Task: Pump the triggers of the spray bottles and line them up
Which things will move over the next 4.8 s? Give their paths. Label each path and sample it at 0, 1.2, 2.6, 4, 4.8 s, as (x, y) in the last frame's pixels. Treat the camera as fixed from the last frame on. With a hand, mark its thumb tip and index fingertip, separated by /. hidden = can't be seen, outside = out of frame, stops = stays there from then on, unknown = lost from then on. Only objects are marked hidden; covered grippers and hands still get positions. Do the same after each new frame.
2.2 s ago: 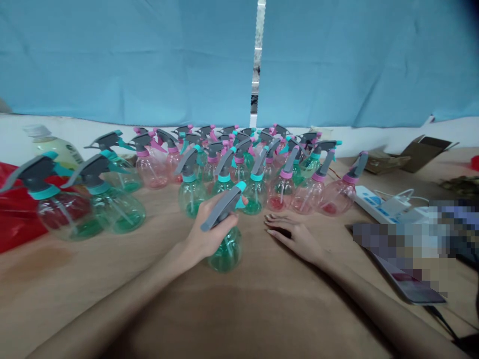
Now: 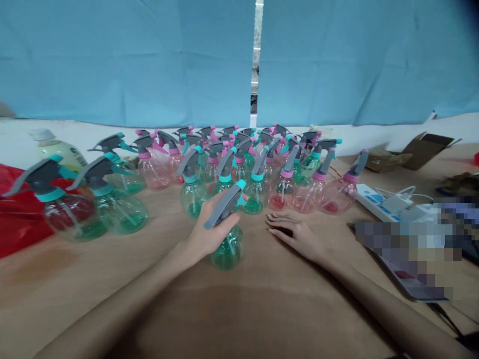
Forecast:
green spray bottle with grey and teal trigger: (225, 230) (225, 230) (223, 230) (218, 232) (177, 208)
left hand: (237, 215)/(244, 204) (237, 213)/(245, 198) (233, 213)/(239, 208) (227, 233)/(219, 219) unknown
right hand: (274, 232)/(265, 224) (274, 232)/(265, 223) (274, 231)/(266, 222) (272, 258)/(268, 235) (211, 245)/(207, 239)

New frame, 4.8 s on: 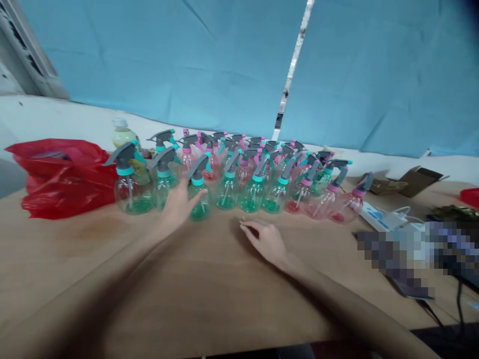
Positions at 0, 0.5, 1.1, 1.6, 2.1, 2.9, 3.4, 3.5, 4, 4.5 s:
green spray bottle with grey and teal trigger: (217, 195) (199, 184) (198, 179) stops
green spray bottle with grey and teal trigger: (228, 182) (228, 182) (227, 184) (233, 207) (275, 233) (276, 223) (275, 217) stops
right hand: (245, 227)/(239, 224) (229, 187)/(238, 176) (218, 190)/(233, 179) (229, 215)/(239, 200) (265, 252)/(274, 223) (289, 243)/(285, 223) (281, 233)/(274, 222) (282, 233)/(275, 222) (281, 238)/(275, 220) (282, 238)/(276, 221)

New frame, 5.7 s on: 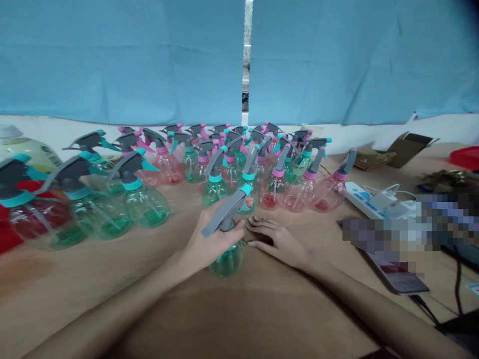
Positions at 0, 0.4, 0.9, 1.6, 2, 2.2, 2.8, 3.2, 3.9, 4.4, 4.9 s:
green spray bottle with grey and teal trigger: (226, 235) (225, 235) (225, 236) (225, 235) (231, 236) (234, 241) (231, 224) (213, 231) (211, 236) stops
left hand: (240, 221)/(249, 203) (247, 231)/(250, 200) (243, 226)/(249, 205) (239, 224)/(245, 218) (249, 228)/(255, 205) (255, 233)/(255, 207) (253, 205)/(252, 184) (236, 216)/(231, 196) unknown
right hand: (252, 246)/(246, 228) (252, 246)/(246, 229) (252, 246)/(245, 228) (252, 246)/(245, 229) (253, 246)/(246, 232) (255, 244)/(248, 236) (201, 308)/(196, 296) (217, 305)/(212, 295) unknown

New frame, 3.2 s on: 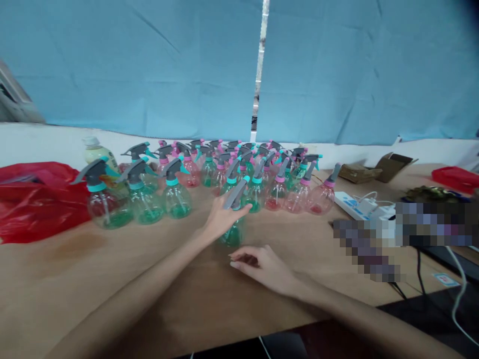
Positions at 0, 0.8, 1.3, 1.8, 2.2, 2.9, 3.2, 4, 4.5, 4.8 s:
left hand: (250, 204)/(246, 190) (346, 292)/(346, 295) (401, 355)/outside (268, 276)/(274, 280) (241, 214)/(232, 187) (235, 205)/(243, 198) (235, 206)/(239, 203) (238, 204)/(245, 189) (237, 204)/(244, 192) (237, 204)/(244, 194)

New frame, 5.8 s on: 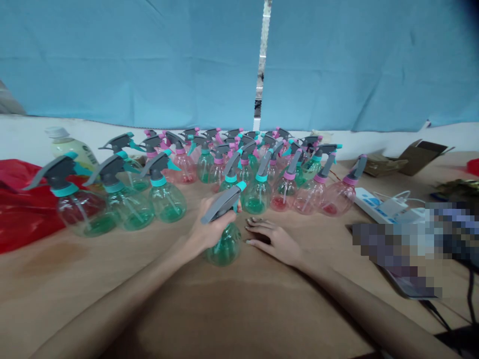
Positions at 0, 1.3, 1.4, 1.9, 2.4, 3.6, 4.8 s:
green spray bottle with grey and teal trigger: (222, 226) (225, 226) (225, 226) (224, 228) (223, 229) (197, 199) (199, 190)
left hand: (234, 214)/(240, 213) (236, 211)/(244, 202) (236, 212)/(244, 204) (236, 214)/(242, 214) (239, 207)/(243, 196) (160, 229)/(167, 234) (273, 243)/(286, 259)
right hand: (251, 245)/(244, 229) (251, 245)/(244, 229) (251, 245)/(244, 229) (250, 245)/(244, 230) (235, 263)/(241, 216) (186, 210)/(209, 193) (226, 200)/(240, 183)

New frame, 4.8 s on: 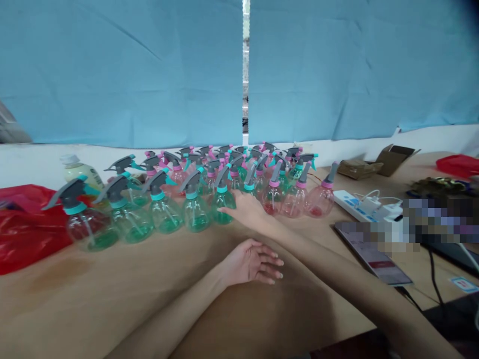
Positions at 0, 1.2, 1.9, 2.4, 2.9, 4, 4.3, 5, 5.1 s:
green spray bottle with grey and teal trigger: (223, 196) (224, 241) (222, 247) (224, 244) hidden (227, 242) stops
left hand: (262, 245)/(273, 258) (232, 238)/(227, 206) (234, 233)/(243, 215) (234, 232)/(242, 226) unknown
right hand: (219, 209)/(232, 193) (212, 261)/(228, 232) (248, 255)/(245, 235) (246, 245)/(245, 235) stops

